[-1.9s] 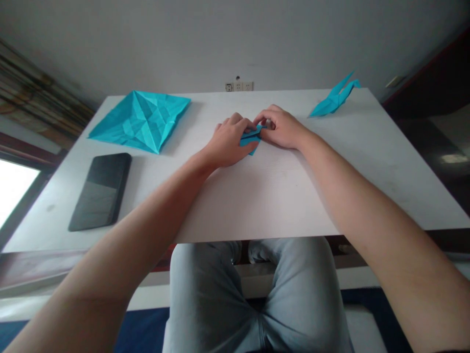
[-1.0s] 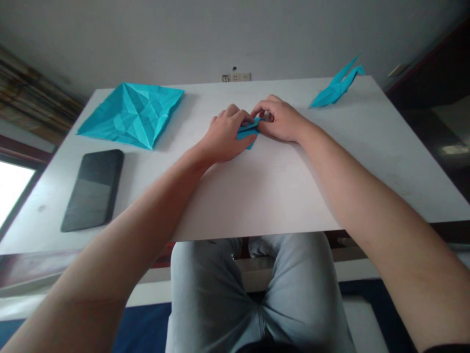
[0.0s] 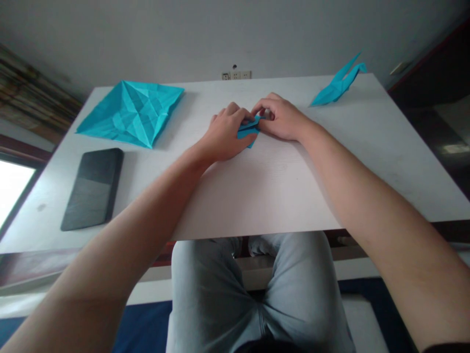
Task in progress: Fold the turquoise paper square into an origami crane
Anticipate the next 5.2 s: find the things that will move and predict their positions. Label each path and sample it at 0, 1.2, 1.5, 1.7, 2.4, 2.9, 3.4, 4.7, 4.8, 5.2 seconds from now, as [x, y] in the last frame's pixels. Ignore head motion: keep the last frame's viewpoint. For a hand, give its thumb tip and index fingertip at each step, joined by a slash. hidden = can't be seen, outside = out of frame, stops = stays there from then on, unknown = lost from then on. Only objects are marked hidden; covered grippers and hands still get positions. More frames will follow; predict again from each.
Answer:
left hand: [249, 139]/[256, 124] [250, 139]/[257, 123] [250, 138]/[256, 123] [249, 138]/[255, 124] [249, 138]/[256, 124] [249, 138]/[255, 124] [249, 138]/[255, 124] [245, 128]/[253, 124] [245, 128]/[254, 125] [247, 134]/[253, 125]

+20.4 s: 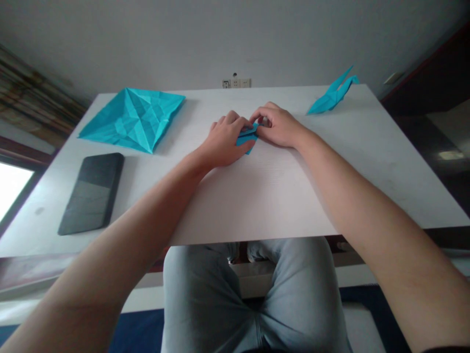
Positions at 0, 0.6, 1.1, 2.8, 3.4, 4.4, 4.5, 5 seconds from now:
left hand: [247, 144]/[251, 130] [247, 143]/[251, 131] [247, 143]/[251, 130] [250, 140]/[252, 131] [243, 136]/[250, 128] [242, 133]/[247, 128] [245, 136]/[251, 129] [238, 133]/[237, 127]
right hand: [250, 132]/[248, 127] [251, 132]/[248, 127] [252, 132]/[247, 127] [252, 121]/[250, 125] [250, 130]/[250, 127] [250, 125]/[252, 127] [250, 124]/[253, 126] [250, 135]/[250, 127]

